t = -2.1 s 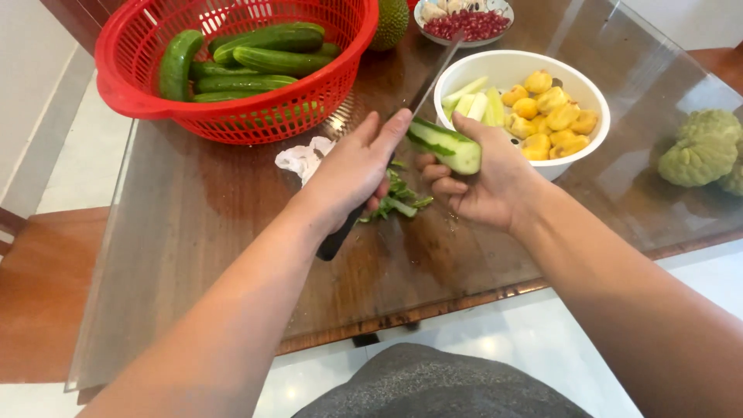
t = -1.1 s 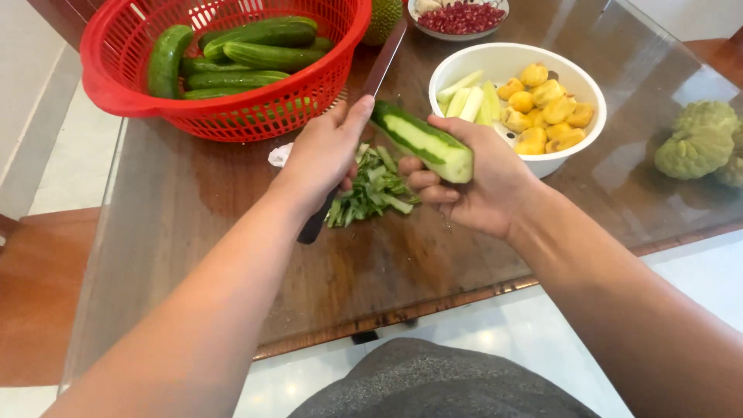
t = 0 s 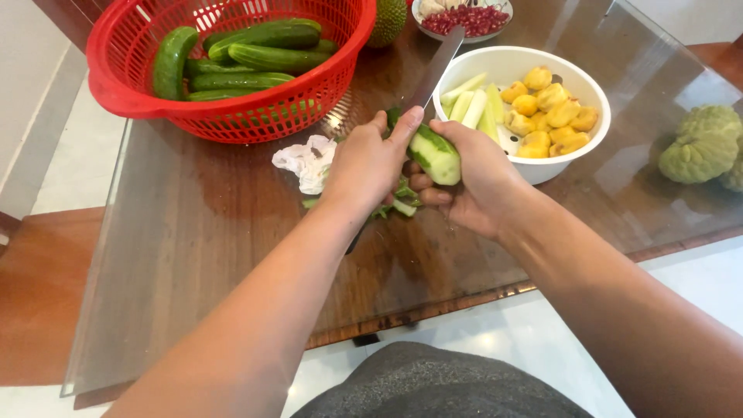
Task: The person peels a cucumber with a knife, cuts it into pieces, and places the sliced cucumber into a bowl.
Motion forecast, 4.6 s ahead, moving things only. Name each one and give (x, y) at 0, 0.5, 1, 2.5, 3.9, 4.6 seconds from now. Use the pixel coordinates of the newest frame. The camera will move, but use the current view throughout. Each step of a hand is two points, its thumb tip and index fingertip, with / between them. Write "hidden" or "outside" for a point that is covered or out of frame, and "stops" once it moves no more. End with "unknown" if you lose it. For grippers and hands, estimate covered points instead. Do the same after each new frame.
black-handled kitchen knife: (406, 121) (406, 117) (400, 116) (407, 112) (423, 112) (416, 109)
partly peeled cucumber: (426, 146) (426, 151) (426, 155) (441, 121) (429, 119) (425, 133)
left hand: (421, 112)/(377, 114) (418, 110)/(377, 115) (409, 104)/(405, 142) (413, 102)/(418, 136) (445, 106)/(404, 95) (430, 105)/(400, 120)
right hand: (438, 124)/(417, 144) (436, 127)/(416, 147) (434, 129)/(413, 151) (454, 104)/(424, 117) (442, 106)/(424, 111) (438, 111)/(415, 126)

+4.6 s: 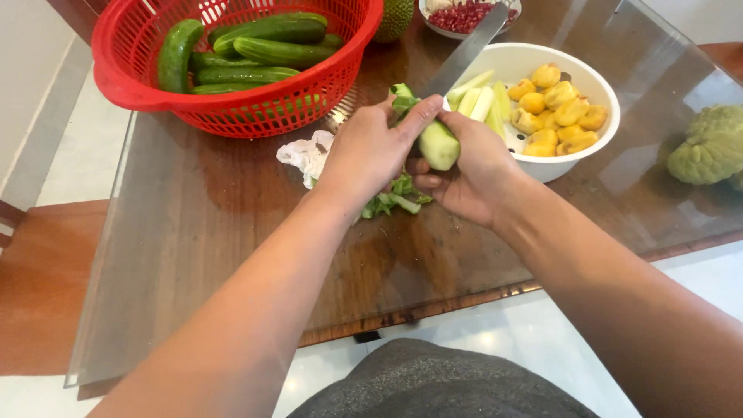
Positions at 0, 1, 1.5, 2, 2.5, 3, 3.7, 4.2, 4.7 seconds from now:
black-handled kitchen knife: (420, 107) (421, 126) (410, 120) (380, 112) (374, 132) (365, 127) (364, 127) (377, 132) (461, 115)
partly peeled cucumber: (428, 131) (440, 141) (430, 149) (420, 154) (437, 143) (436, 143) (427, 164) (443, 119) (437, 96)
left hand: (434, 103)/(403, 118) (434, 124)/(403, 107) (428, 116)/(388, 104) (397, 95)/(388, 129) (354, 105)/(371, 148) (377, 111)/(373, 138) (376, 125)/(369, 109) (387, 108)/(393, 132) (493, 114)/(482, 94)
right hand: (442, 110)/(419, 124) (451, 122)/(427, 136) (446, 128)/(417, 144) (441, 138)/(407, 158) (452, 126)/(427, 143) (454, 127)/(427, 135) (436, 144)/(418, 162) (462, 99)/(437, 117) (461, 77)/(444, 93)

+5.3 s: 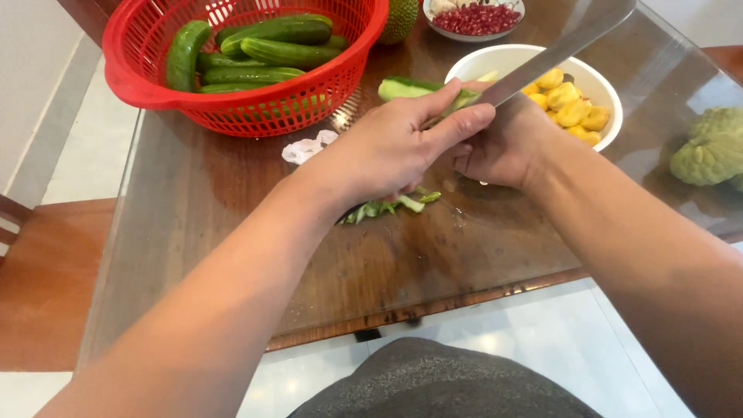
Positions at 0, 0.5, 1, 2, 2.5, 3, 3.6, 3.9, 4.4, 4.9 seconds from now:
black-handled kitchen knife: (467, 114) (460, 117) (397, 113) (463, 109) (459, 106) (447, 109) (393, 119) (377, 131) (362, 127) (352, 132)
partly peeled cucumber: (430, 96) (439, 108) (444, 109) (438, 83) (433, 90) (439, 99) (451, 99) (449, 104) (431, 135) (429, 132)
left hand: (492, 114)/(486, 79) (479, 114)/(464, 89) (398, 96)/(387, 162) (474, 101)/(463, 61) (461, 106)/(457, 82) (463, 103)/(457, 88) (394, 99)/(405, 145) (372, 110)/(374, 160) (344, 110)/(372, 142) (334, 119)/(367, 147)
right hand: (463, 78)/(448, 91) (459, 91)/(437, 98) (459, 100)/(433, 105) (472, 74)/(459, 82) (464, 74)/(452, 86) (453, 88)/(433, 86) (468, 97)/(441, 94) (466, 98)/(443, 98) (445, 122)/(411, 124) (449, 121)/(411, 123)

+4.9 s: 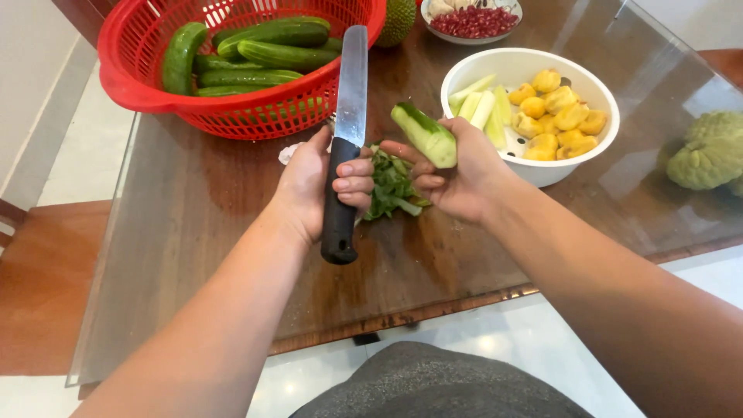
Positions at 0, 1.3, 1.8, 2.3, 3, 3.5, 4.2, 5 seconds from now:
black-handled kitchen knife: (347, 135) (443, 134) (449, 130) (452, 129) (441, 123) (382, 120) (442, 125) (385, 120)
partly peeled cucumber: (424, 135) (435, 113) (432, 117) (439, 110) (431, 114) (427, 123) (424, 111) (428, 141)
left hand: (329, 123)/(362, 150) (463, 133)/(434, 98) (460, 136)/(419, 109) (463, 134)/(427, 111) (459, 122)/(411, 105) (387, 96)/(384, 151) (460, 124)/(434, 118) (398, 112)/(354, 113)
right hand: (443, 123)/(405, 126) (451, 94)/(424, 108) (451, 103)/(432, 112) (458, 96)/(436, 106) (454, 113)/(427, 111) (446, 100)/(420, 118) (444, 99)/(429, 107) (442, 126)/(418, 138)

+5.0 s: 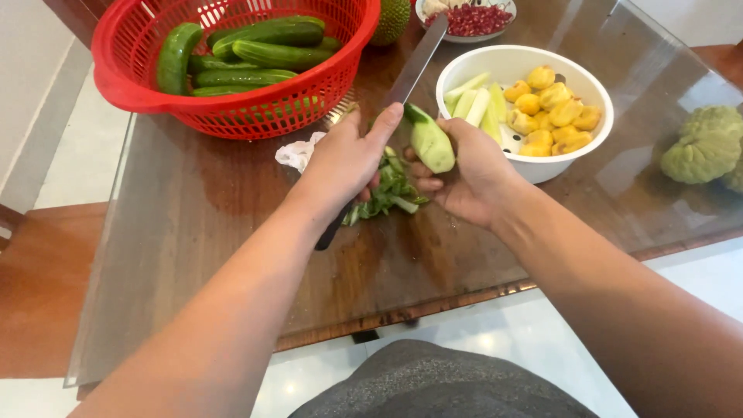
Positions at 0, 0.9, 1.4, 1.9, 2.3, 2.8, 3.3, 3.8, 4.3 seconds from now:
black-handled kitchen knife: (385, 117) (406, 158) (406, 167) (408, 170) (405, 170) (408, 160) (420, 134) (428, 141) (414, 129)
partly peeled cucumber: (428, 138) (437, 126) (434, 134) (435, 138) (432, 139) (434, 130) (432, 124) (428, 127) (423, 136)
left hand: (398, 109)/(354, 110) (372, 124)/(344, 148) (385, 185)/(356, 173) (348, 167)/(347, 156) (400, 141)/(375, 130) (430, 202)/(379, 126) (443, 127)/(411, 101) (450, 143)/(413, 119) (433, 121)/(394, 105)
right hand: (442, 123)/(418, 135) (438, 114)/(428, 119) (434, 120)/(421, 127) (435, 123)/(422, 129) (432, 125)/(423, 129) (436, 114)/(428, 121) (446, 110)/(426, 116) (448, 115)/(423, 119) (440, 122)/(422, 132)

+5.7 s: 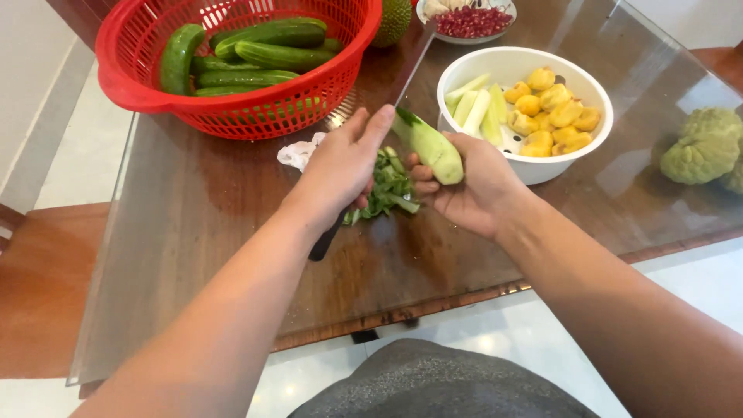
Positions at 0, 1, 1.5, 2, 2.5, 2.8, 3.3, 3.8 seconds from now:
black-handled kitchen knife: (381, 125) (403, 131) (414, 138) (417, 142) (404, 142) (399, 133) (392, 116) (385, 121)
partly peeled cucumber: (427, 145) (423, 161) (430, 143) (427, 139) (423, 157) (423, 160) (418, 157) (436, 142)
left hand: (388, 111)/(362, 109) (416, 118)/(374, 114) (429, 132)/(395, 123) (433, 136)/(398, 127) (426, 134)/(386, 120) (419, 127)/(377, 117) (408, 103)/(370, 118) (390, 107)/(380, 127)
right hand: (439, 136)/(417, 142) (431, 144)/(407, 160) (442, 132)/(424, 139) (442, 130)/(422, 138) (436, 138)/(417, 152) (432, 140)/(413, 156) (431, 141)/(406, 152) (451, 135)/(427, 138)

